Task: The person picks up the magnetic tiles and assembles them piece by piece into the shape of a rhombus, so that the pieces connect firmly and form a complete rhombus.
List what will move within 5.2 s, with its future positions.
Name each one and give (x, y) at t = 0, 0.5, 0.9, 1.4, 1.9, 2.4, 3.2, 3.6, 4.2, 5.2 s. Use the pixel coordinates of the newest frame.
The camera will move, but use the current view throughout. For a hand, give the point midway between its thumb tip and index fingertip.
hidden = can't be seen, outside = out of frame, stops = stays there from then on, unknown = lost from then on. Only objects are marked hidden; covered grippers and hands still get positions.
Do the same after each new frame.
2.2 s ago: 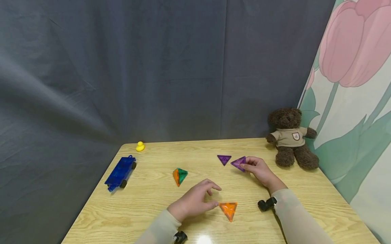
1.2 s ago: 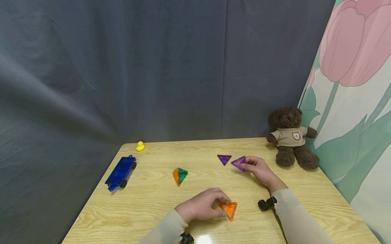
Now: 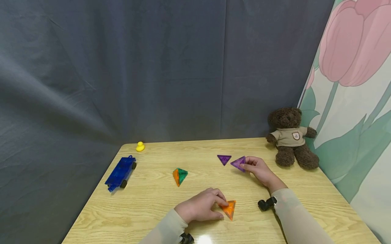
orange triangular magnetic tile: (229, 208) (226, 203) (221, 196) (215, 191) (213, 188) stops
purple triangular magnetic tile: (239, 163) (239, 163) (239, 163) (237, 164) (234, 165) (226, 165) (220, 171) (218, 172) (216, 176) (215, 179)
left hand: (231, 211) (227, 206) (222, 200) (216, 193) (214, 191) stops
right hand: (247, 166) (247, 166) (246, 166) (244, 166) (241, 167) (234, 167) (228, 173) (226, 174) (224, 178) (223, 184)

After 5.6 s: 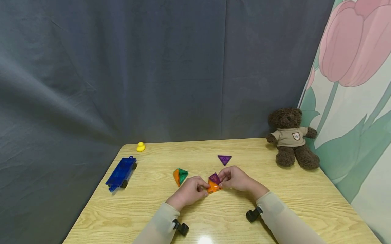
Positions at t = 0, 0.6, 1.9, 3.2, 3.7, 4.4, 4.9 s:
right hand: (223, 182) (223, 182) (234, 159) (230, 157) (230, 159) stops

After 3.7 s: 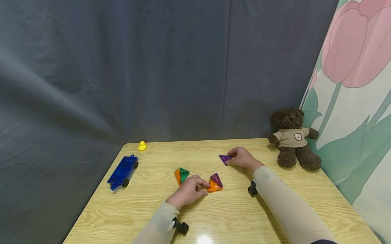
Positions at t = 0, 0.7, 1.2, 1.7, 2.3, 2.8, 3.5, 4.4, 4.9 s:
right hand: (231, 159) (232, 160) (234, 160) (236, 157) (240, 158) (241, 160) (239, 158) (235, 159) (233, 165)

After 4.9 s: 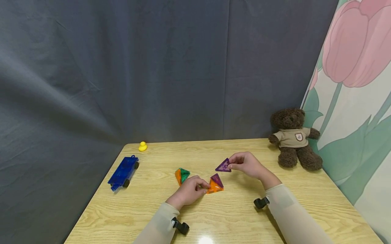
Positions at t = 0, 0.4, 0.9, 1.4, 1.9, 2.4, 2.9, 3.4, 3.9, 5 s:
purple triangular magnetic tile: (224, 167) (222, 171) (222, 174) (223, 171) (222, 170) (221, 170) (219, 179) (217, 184) stops
right hand: (233, 165) (231, 170) (229, 171) (231, 170) (231, 169) (229, 169) (227, 177) (226, 181) (225, 184) (224, 184)

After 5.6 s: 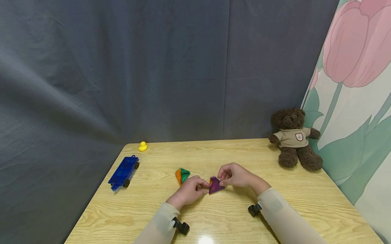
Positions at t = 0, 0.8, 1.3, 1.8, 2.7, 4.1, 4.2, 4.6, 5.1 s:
orange triangular magnetic tile: (211, 184) (211, 184) (211, 184) (212, 183) (219, 175) (222, 174) (221, 175) (220, 177) (218, 179)
purple triangular magnetic tile: (214, 179) (213, 178) (213, 178) (215, 177) (221, 171) (223, 170) (222, 170) (221, 171) (219, 173)
purple triangular magnetic tile: (216, 186) (216, 186) (216, 186) (218, 183) (223, 177) (226, 176) (225, 176) (224, 178) (222, 179)
green and orange magnetic tile pyramid: (182, 176) (182, 176) (182, 176) (182, 176) (182, 176) (183, 177) (183, 177) (185, 179) (190, 180)
left hand: (213, 190) (214, 190) (213, 190) (213, 188) (193, 165) (188, 174) (189, 175) (191, 177) (195, 178)
right hand: (224, 182) (223, 182) (223, 182) (225, 180) (231, 174) (233, 174) (233, 175) (232, 176) (230, 179)

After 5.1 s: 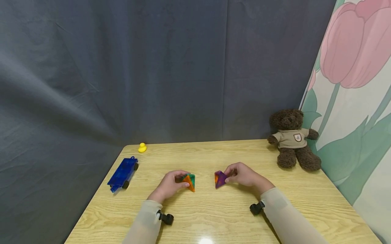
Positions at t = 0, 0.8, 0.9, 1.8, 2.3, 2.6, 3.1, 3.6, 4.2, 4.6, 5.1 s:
orange triangular magnetic tile: (217, 180) (214, 182) (214, 182) (211, 184) (210, 184) (210, 184) hidden hidden hidden hidden hidden
purple triangular magnetic tile: (218, 174) (216, 176) (216, 176) (212, 178) (211, 179) (211, 179) hidden hidden hidden hidden hidden
purple triangular magnetic tile: (221, 180) (219, 182) (219, 182) (216, 186) (215, 186) (215, 186) (214, 185) (212, 184) (211, 184) (211, 183) (212, 180)
green and orange magnetic tile pyramid: (189, 181) (195, 183) (195, 183) (202, 186) stops
left hand: (194, 179) (199, 182) (200, 182) (205, 184) stops
right hand: (229, 179) (227, 183) (227, 183) (224, 185) (224, 186) (224, 186) (223, 185) (222, 184) (221, 182) (220, 180) (221, 178)

